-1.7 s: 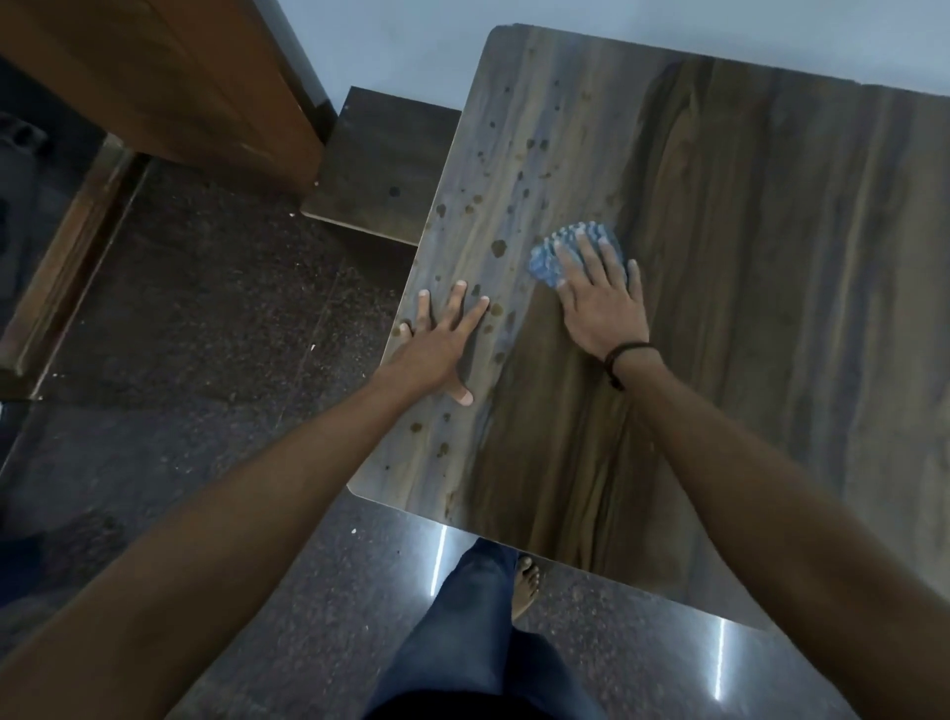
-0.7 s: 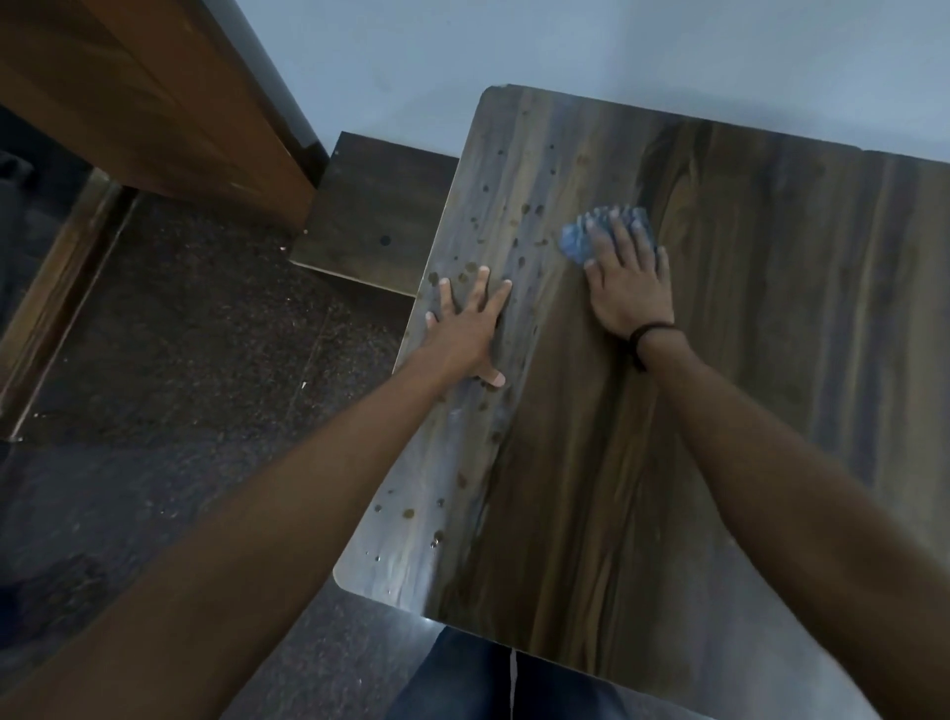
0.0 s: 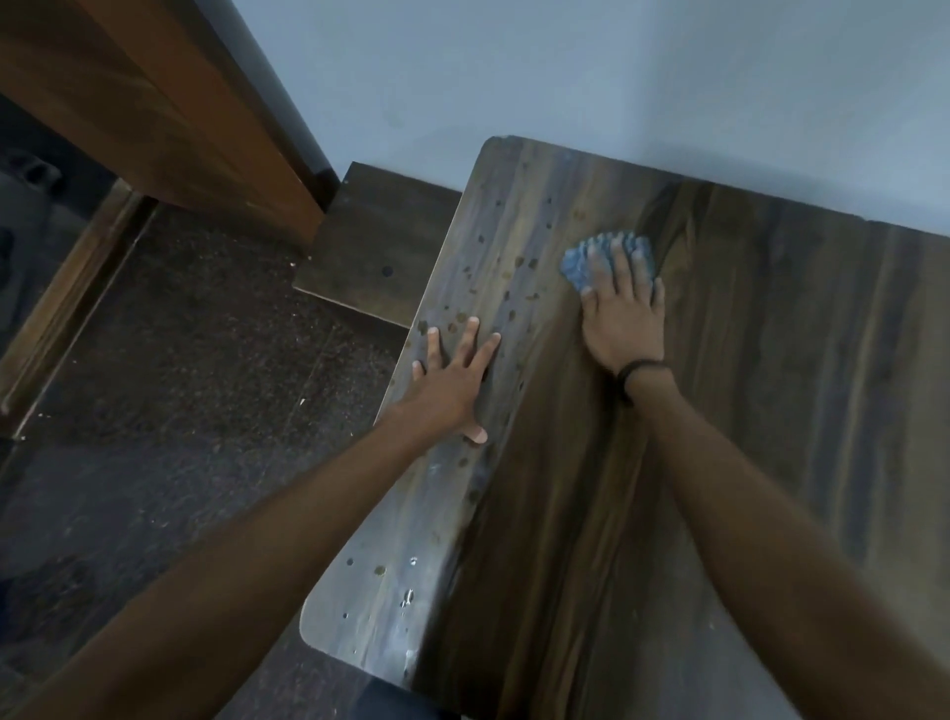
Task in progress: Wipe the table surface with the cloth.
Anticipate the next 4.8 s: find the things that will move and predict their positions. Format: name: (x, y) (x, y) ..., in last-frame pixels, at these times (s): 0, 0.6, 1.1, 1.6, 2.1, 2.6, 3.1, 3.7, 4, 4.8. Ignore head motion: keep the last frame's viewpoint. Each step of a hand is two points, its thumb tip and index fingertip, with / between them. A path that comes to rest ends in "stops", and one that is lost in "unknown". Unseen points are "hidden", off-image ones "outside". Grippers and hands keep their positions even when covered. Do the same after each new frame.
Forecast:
blue checkered cloth: (609, 261) (612, 241) (622, 206) (615, 230) (590, 191) (658, 196) (630, 189) (578, 284) (598, 220) (563, 290)
left hand: (478, 440)/(491, 335) (514, 354)/(518, 247) (513, 352)/(516, 247) (514, 351)/(517, 246) (513, 352)/(518, 247) (515, 351)/(517, 246) (514, 351)/(517, 246) (515, 350)/(517, 243) (514, 354)/(516, 249) (457, 387)/(485, 275)
right hand: (591, 293)/(598, 255) (595, 269)/(605, 232) (602, 234)/(613, 198) (598, 258)/(609, 219) (577, 217)/(583, 183) (631, 219)/(647, 186) (607, 211)/(623, 179) (563, 317)/(571, 281) (579, 245)/(590, 212) (543, 319)/(555, 284)

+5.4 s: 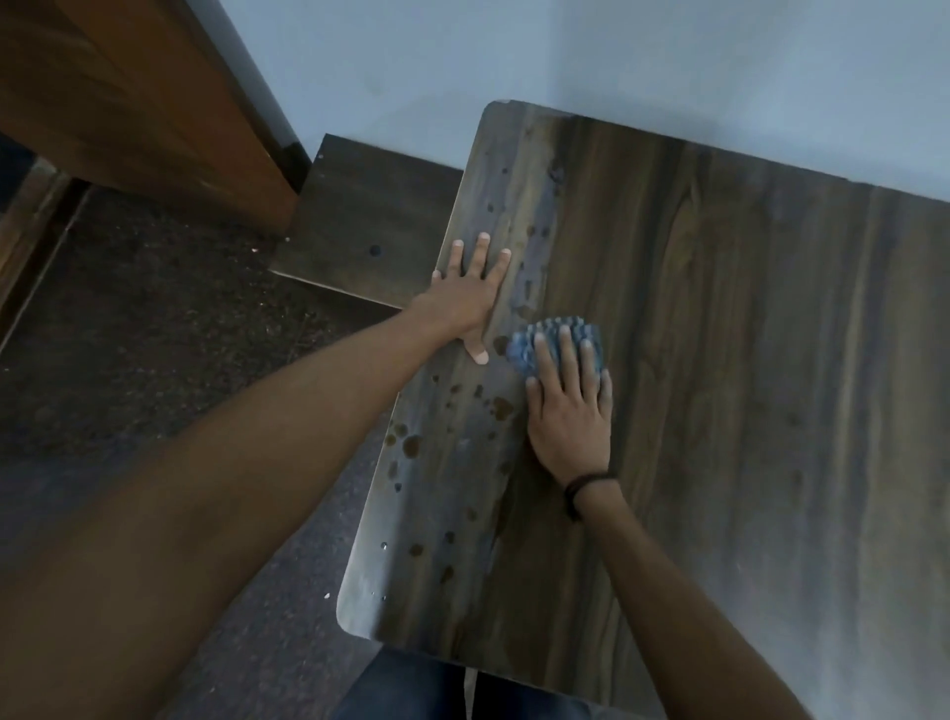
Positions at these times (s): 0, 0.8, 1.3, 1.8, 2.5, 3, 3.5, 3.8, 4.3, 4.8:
blue checkered cloth: (555, 347) (568, 337) (551, 394) (533, 439) (471, 610) (476, 614) (498, 544) (507, 463) (527, 341) (547, 279)
left hand: (478, 364)/(497, 248) (460, 420)/(480, 303) (447, 452)/(469, 335) (441, 501)/(456, 382) (439, 503)/(451, 383) (400, 565)/(441, 438) (404, 561)/(430, 441) (402, 561)/(430, 440) (404, 558)/(426, 440) (416, 549)/(432, 434)
right hand: (537, 383)/(549, 341) (540, 366)/(557, 327) (531, 424)/(543, 381) (510, 469)/(531, 425) (459, 654)/(465, 601) (465, 659)/(465, 602) (493, 584)/(487, 533) (492, 497)/(500, 449) (505, 366)/(517, 322) (520, 303)/(537, 263)

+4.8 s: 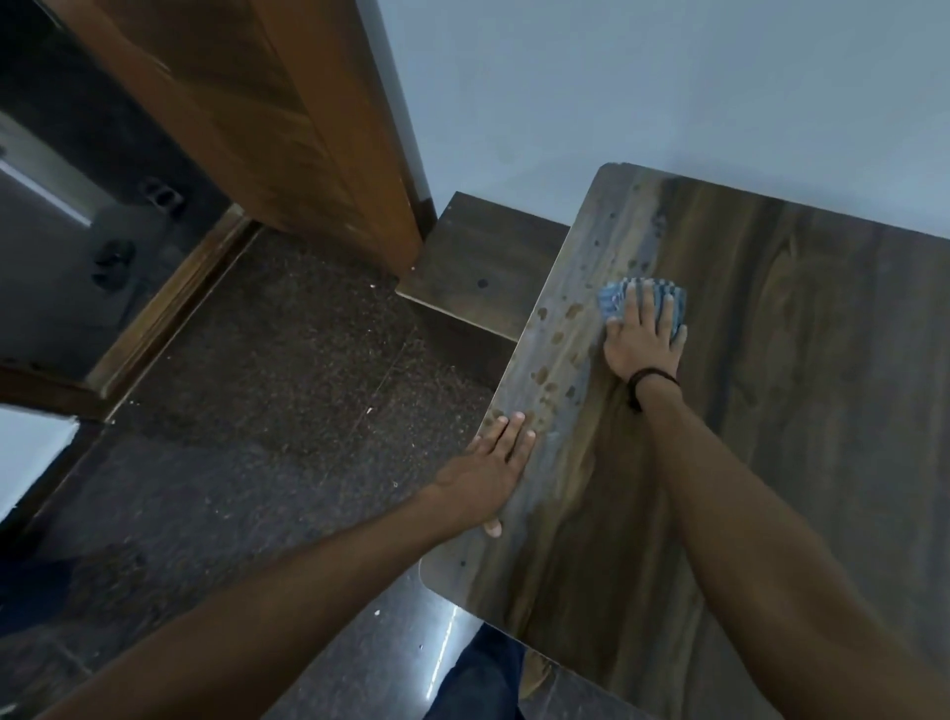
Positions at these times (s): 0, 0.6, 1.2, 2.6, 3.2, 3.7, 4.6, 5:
blue checkered cloth: (643, 303) (637, 304) (655, 227) (623, 192) (634, 177) (637, 184) (619, 205) (596, 214)
left hand: (496, 527)/(525, 422) (556, 403)/(566, 303) stops
right hand: (616, 321)/(635, 289) (614, 322)/(632, 290) (633, 246)/(645, 218) (610, 210)/(615, 183) (616, 194)/(625, 168) (616, 202)/(627, 176) (604, 227)/(606, 199) (582, 237)/(586, 209)

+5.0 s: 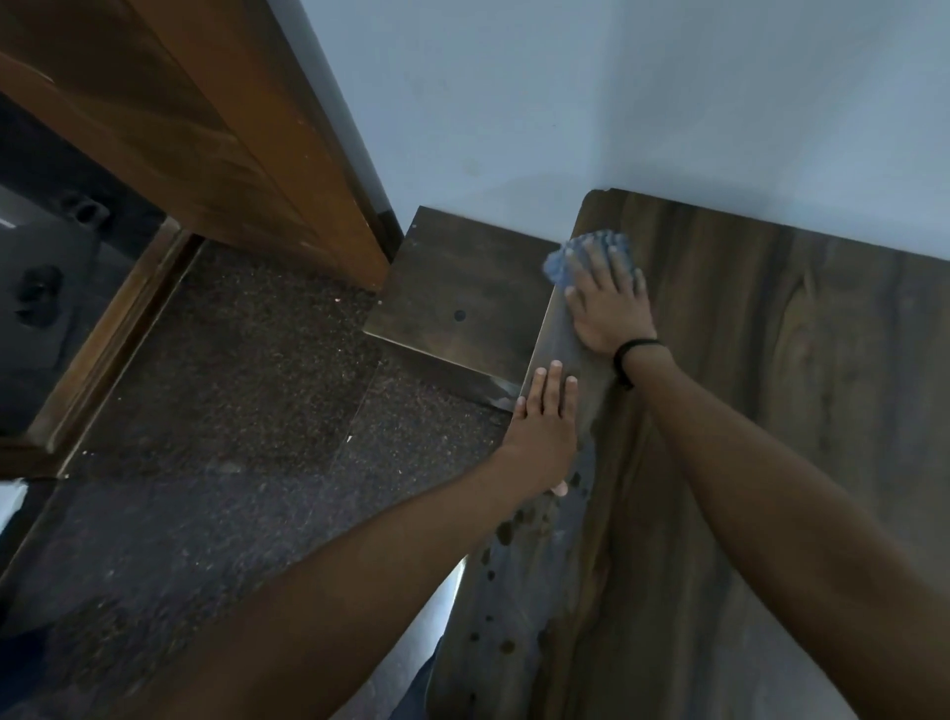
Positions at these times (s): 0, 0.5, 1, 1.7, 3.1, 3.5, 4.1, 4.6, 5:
blue checkered cloth: (588, 260) (595, 243) (605, 261) (607, 297) (615, 343) (616, 328) (590, 355) (620, 380) (557, 373)
left hand: (560, 487)/(562, 373) (533, 552)/(537, 429) (531, 544)/(539, 428) (527, 550)/(535, 430) (528, 551)/(535, 428) (533, 548)/(537, 427) (532, 549)/(536, 430) (534, 433)/(536, 363) (599, 285)/(627, 259)
right hand: (574, 289)/(576, 252) (573, 267)/(580, 232) (592, 286)/(593, 252) (588, 323)/(591, 285) (595, 368)/(602, 328) (599, 354)/(604, 314) (577, 382)/(579, 342) (595, 400)/(612, 361) (533, 400)/(546, 359)

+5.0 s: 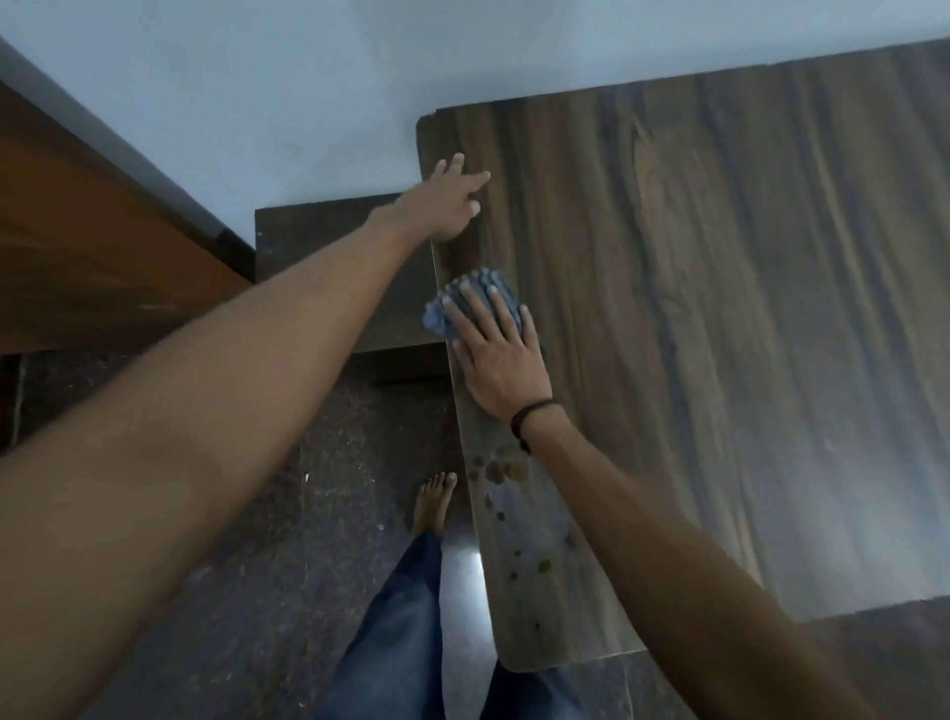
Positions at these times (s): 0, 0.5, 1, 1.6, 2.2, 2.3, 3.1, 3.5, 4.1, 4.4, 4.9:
blue checkered cloth: (471, 304) (463, 340) (485, 383) (519, 368) (480, 391) (486, 442) (497, 430) (488, 431) (547, 499) (497, 501) (521, 563)
left hand: (470, 205)/(483, 170) (467, 224)/(478, 178) (489, 263)/(478, 179) (489, 270)/(482, 178) (499, 308)/(504, 216) (498, 308)/(504, 216) (505, 343)/(520, 265) (505, 343)/(521, 265) (499, 366)/(519, 268) stops
right hand: (461, 341)/(454, 297) (439, 373)/(445, 331) (464, 413)/(477, 370) (500, 398)/(510, 357) (465, 426)/(468, 383) (471, 479)/(474, 434) (478, 467)/(485, 422) (467, 473)/(474, 426) (532, 536)/(537, 488) (478, 539)/(486, 490) (500, 605)/(509, 555)

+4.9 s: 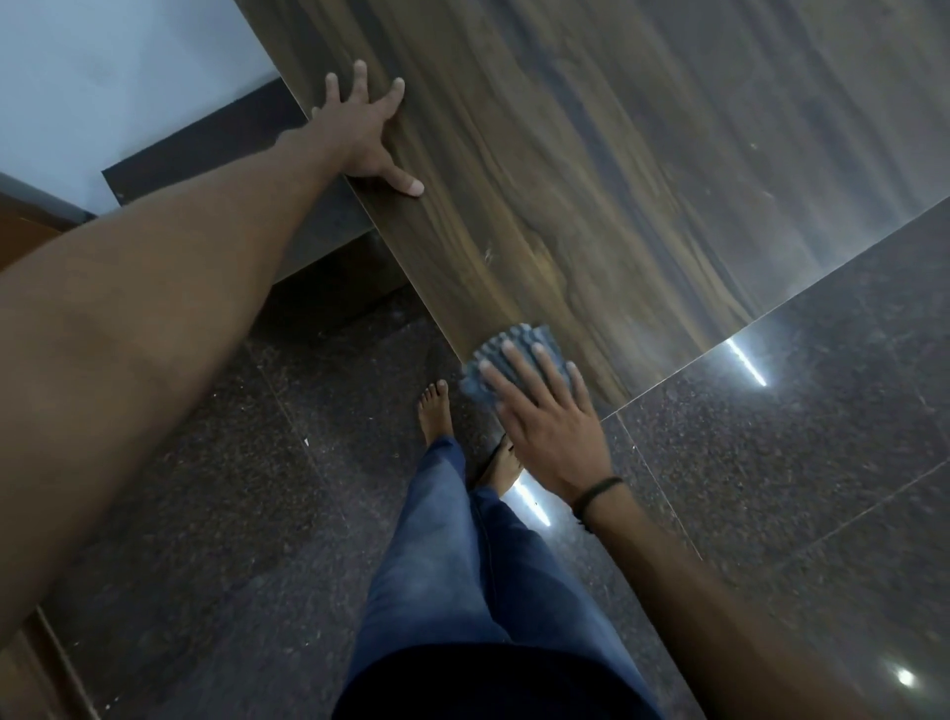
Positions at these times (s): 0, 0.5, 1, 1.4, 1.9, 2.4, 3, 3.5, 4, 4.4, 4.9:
blue checkered cloth: (512, 365) (557, 378) (662, 293) (546, 373) (576, 358) (574, 290) (520, 140) (542, 274) (545, 372) (466, 317) (482, 337)
right hand: (508, 408)/(498, 363) (549, 416)/(539, 372) (642, 321)/(652, 280) (536, 408)/(534, 363) (563, 398)/(557, 353) (566, 328)/(558, 284) (501, 172)/(504, 129) (530, 316)/(530, 272) (536, 412)/(530, 367) (454, 362)/(451, 312) (471, 383)/(470, 335)

